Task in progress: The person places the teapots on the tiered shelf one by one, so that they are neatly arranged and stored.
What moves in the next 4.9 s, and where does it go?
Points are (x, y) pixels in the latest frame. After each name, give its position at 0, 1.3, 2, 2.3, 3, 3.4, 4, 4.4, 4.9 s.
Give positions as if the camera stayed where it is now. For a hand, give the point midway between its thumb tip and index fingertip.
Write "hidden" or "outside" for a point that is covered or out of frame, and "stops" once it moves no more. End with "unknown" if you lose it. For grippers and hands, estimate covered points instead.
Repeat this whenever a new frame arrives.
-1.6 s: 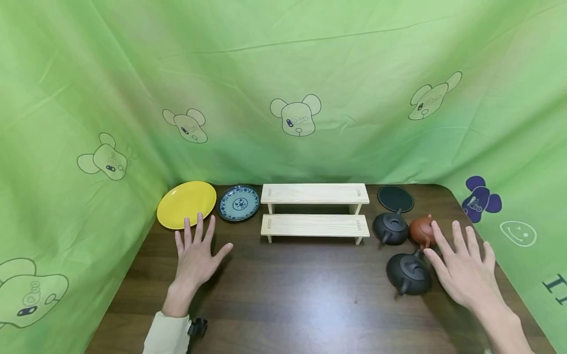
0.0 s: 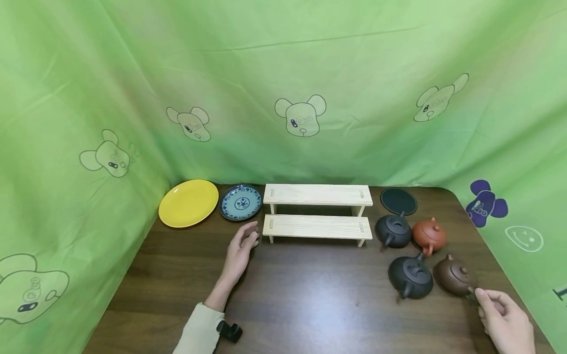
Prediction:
brown clay teapot: (455, 277) (456, 280) (481, 275) (482, 274) (466, 254) (437, 240) (394, 226) (374, 216) (350, 207)
left hand: (259, 228) (270, 226) stops
right hand: (487, 296) (480, 300) (502, 299) (501, 300) (484, 279) (453, 264) (405, 246) (381, 236) (356, 226)

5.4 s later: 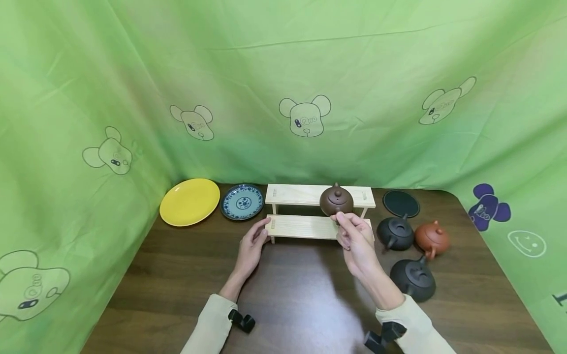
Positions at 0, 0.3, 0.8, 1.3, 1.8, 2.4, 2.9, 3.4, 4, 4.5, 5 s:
brown clay teapot: (337, 201) (324, 198) (306, 195) (293, 191) (292, 187) stops
right hand: (343, 218) (328, 213) (309, 211) (293, 204) (292, 198) (292, 197) (296, 199) (301, 204) (314, 212) (326, 222) (348, 233)

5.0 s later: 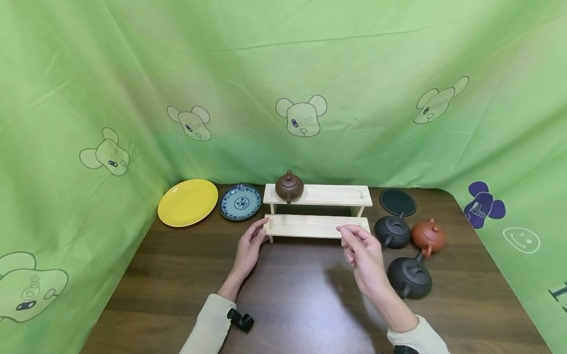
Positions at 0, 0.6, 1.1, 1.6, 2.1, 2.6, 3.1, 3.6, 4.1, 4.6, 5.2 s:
right hand: (345, 231) (376, 239) (400, 245) (428, 243) (445, 246) (445, 252) (441, 254) (437, 254) (434, 252) (434, 253) (441, 249)

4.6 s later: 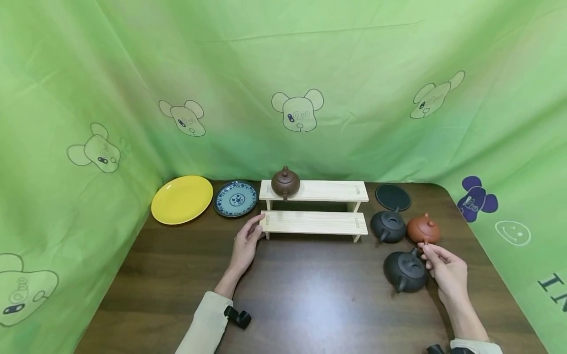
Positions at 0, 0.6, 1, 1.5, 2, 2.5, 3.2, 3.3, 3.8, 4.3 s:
red clay teapot: (423, 230) (431, 230) (438, 229) (440, 225) (440, 219) (425, 215) (395, 203) (390, 202) (374, 194) (361, 189)
right hand: (429, 247) (436, 244) (442, 242) (446, 240) (445, 238) (429, 236) (402, 227) (398, 226) (380, 213) (366, 205)

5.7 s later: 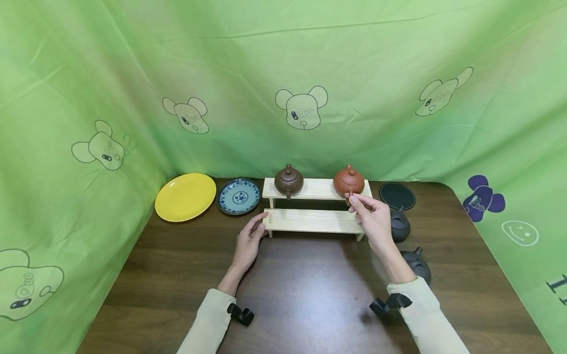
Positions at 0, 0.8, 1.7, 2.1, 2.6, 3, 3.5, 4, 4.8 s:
right hand: (354, 198) (366, 206) (389, 239) (407, 252) (420, 273) (425, 289) (416, 296) (405, 291) (411, 291)

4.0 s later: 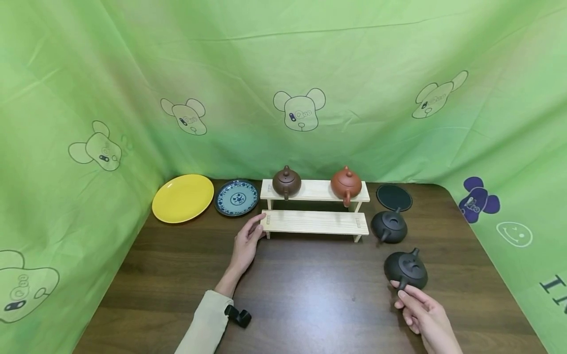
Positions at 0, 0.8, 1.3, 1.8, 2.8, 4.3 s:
black clay teapot: (406, 270) (407, 270) (409, 272) (411, 271) (389, 257) (330, 239)
right hand: (402, 291) (408, 292) (411, 291) (413, 291) (391, 283) (334, 267)

